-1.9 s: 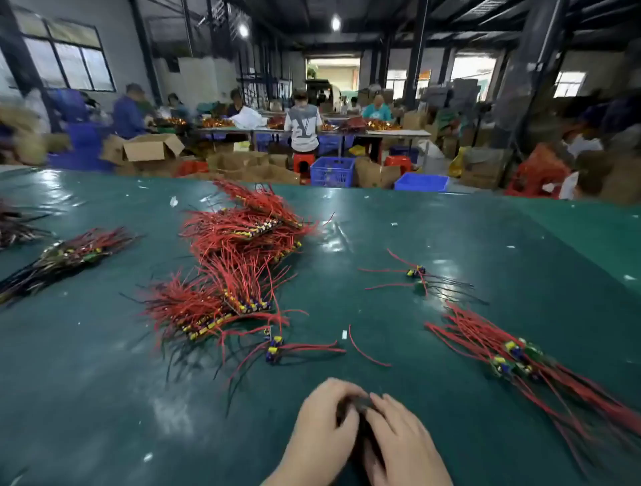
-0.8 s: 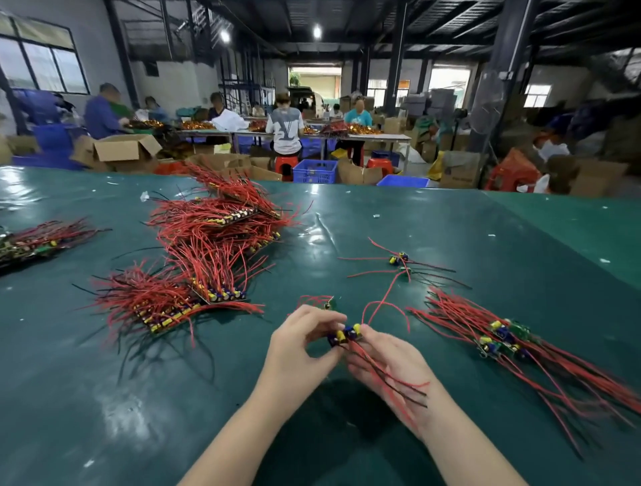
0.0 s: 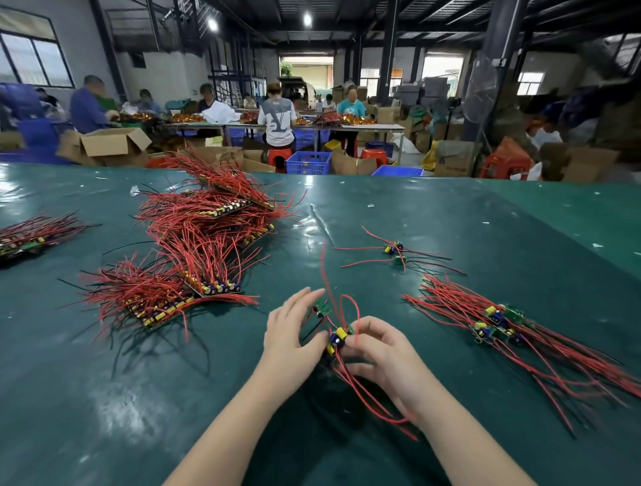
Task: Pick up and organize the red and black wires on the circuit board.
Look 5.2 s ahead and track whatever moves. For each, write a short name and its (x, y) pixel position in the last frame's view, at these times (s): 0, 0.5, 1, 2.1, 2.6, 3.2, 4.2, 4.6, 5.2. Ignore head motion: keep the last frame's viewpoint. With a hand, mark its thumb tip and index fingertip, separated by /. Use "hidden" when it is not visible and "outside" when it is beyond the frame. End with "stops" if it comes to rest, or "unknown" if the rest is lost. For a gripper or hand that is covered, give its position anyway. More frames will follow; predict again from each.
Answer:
small circuit board with red and black wires: (322, 310) (259, 286) (249, 280) (336, 314) (329, 321) (325, 327) (335, 337) (340, 340) (344, 335)
joined pair of circuit boards with red and black wires: (338, 340) (355, 341) (270, 325) hidden hidden hidden hidden (295, 335) (295, 335)
left hand: (326, 334)/(332, 293) (267, 288)/(260, 280) (242, 274)/(247, 283) (321, 331)/(333, 311) (327, 321)/(332, 318) (317, 317)/(323, 316) (297, 293)/(306, 288) (283, 287)/(290, 279) (279, 288)/(286, 279)
right hand: (342, 340)/(347, 340) (361, 325)/(372, 322) (285, 329)/(277, 313) (344, 318)/(341, 317) (332, 326)/(333, 322) (326, 341)/(324, 323) (335, 335)/(326, 327) (339, 333)/(325, 330) (345, 332)/(331, 325)

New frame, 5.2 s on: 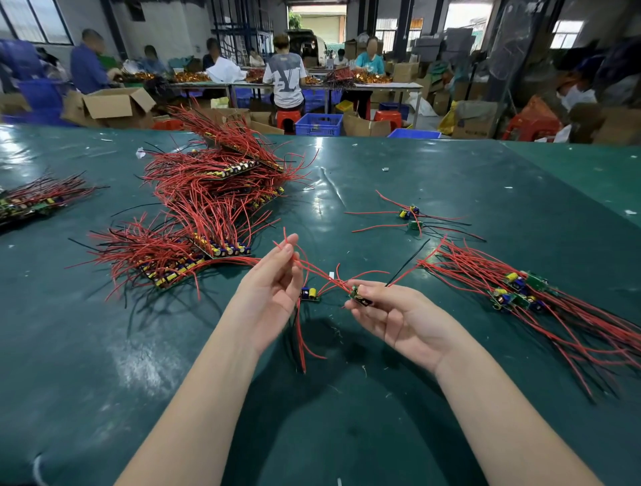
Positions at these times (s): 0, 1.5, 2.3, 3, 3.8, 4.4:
small circuit board with red and black wires: (361, 296) (363, 291) (353, 296) (350, 298) stops
left hand: (292, 248)/(299, 239) (290, 248)/(294, 245) (308, 261)/(308, 249) (295, 251)/(299, 246) (286, 247)/(294, 242) (309, 260)/(313, 250)
right hand: (360, 293)/(346, 287) (364, 290)/(352, 281) (352, 294)/(341, 285) (350, 295)/(340, 288) (348, 300)/(337, 292) (346, 298)/(339, 289)

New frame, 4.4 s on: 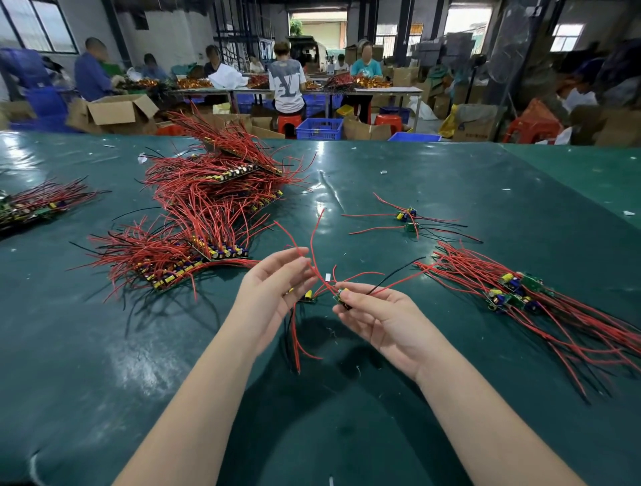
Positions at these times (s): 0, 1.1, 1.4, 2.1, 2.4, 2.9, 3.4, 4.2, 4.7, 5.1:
left hand: (304, 261)/(307, 252) (279, 250)/(284, 261) (277, 253)/(280, 259) (277, 253)/(286, 251) (273, 253)/(280, 249) (292, 256)/(297, 249) (304, 266)/(302, 245) (286, 261)/(293, 254) (335, 293)/(339, 287) (342, 299)/(346, 285)
right hand: (339, 299)/(332, 289) (334, 311)/(331, 297) (336, 308)/(332, 297) (344, 297)/(342, 291) (348, 294)/(339, 287) (350, 294)/(345, 290) (352, 291)/(342, 288) (342, 300)/(330, 294) (343, 288)/(340, 286) (348, 285)/(339, 282)

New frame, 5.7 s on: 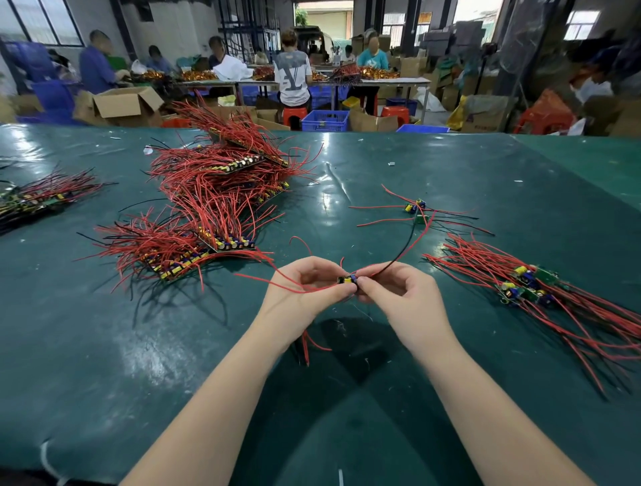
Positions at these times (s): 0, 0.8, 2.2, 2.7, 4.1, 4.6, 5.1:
small circuit board with red and black wires: (348, 282) (353, 278) (354, 283) (348, 277) (336, 267) (333, 265) (337, 269)
left hand: (351, 290)/(347, 277) (347, 284)/(346, 272) (346, 288)/(352, 271) (343, 281)/(348, 266) (328, 269)/(333, 256) (324, 266)/(330, 253) (329, 270)/(333, 258)
right hand: (358, 281)/(356, 279) (366, 276)/(365, 266) (378, 272)/(382, 264) (380, 265)/(377, 262) (406, 250)/(406, 240) (411, 250)/(413, 242) (420, 248)/(420, 239)

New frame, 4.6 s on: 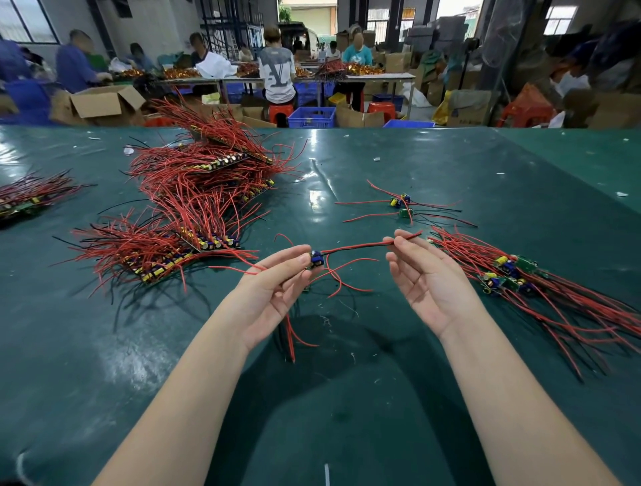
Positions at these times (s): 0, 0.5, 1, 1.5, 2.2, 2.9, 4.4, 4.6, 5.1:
small circuit board with red and black wires: (316, 260) (319, 263) (324, 268) (316, 261) (319, 259) (329, 263) (361, 256) stops
left hand: (306, 261)/(312, 248) (311, 265)/(315, 253) (316, 271)/(320, 259) (311, 265)/(310, 251) (310, 262)/(314, 249) (320, 268)/(321, 253) (303, 251)/(309, 248) (305, 256)/(311, 250) (291, 250)/(298, 249)
right hand: (393, 242)/(394, 234) (401, 240)/(401, 232) (409, 239)/(405, 235) (399, 242)/(400, 237) (405, 237)/(401, 233) (357, 273)/(355, 266) (368, 254)/(361, 252) (368, 254)/(362, 251) (364, 259)/(360, 258)

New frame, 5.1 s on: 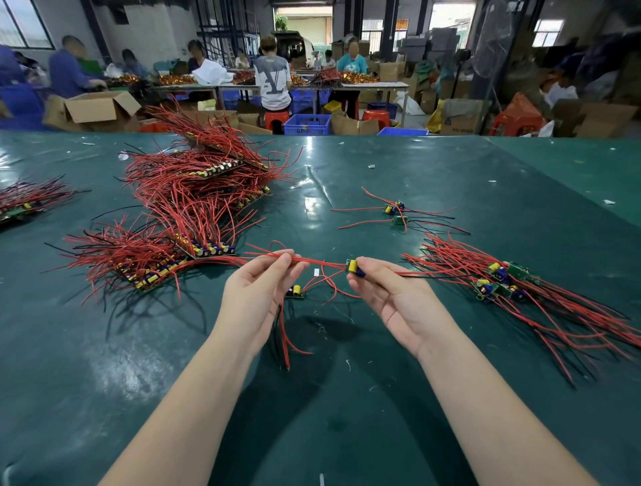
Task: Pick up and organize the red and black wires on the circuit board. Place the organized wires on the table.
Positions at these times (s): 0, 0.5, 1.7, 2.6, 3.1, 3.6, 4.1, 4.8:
small circuit board with red and black wires: (355, 267) (349, 270) (351, 269) (472, 261) (492, 269) (495, 273) stops
joined pair of circuit boards with red and black wires: (292, 291) (292, 291) (292, 291) (292, 291) (292, 291) (284, 294) (303, 292) (326, 275)
left hand: (286, 258)/(294, 256) (281, 256)/(284, 248) (268, 245)/(276, 244) (253, 249)/(262, 244) (260, 270)/(271, 260) (274, 280)/(268, 276) (289, 280)/(293, 266) (316, 269)/(323, 268)
right hand: (359, 266)/(355, 265) (353, 268)/(350, 266) (357, 267)/(352, 265) (467, 255)/(469, 264) (496, 267)/(493, 256) (495, 258)/(490, 257) (339, 289)/(326, 307) (338, 274)/(337, 270)

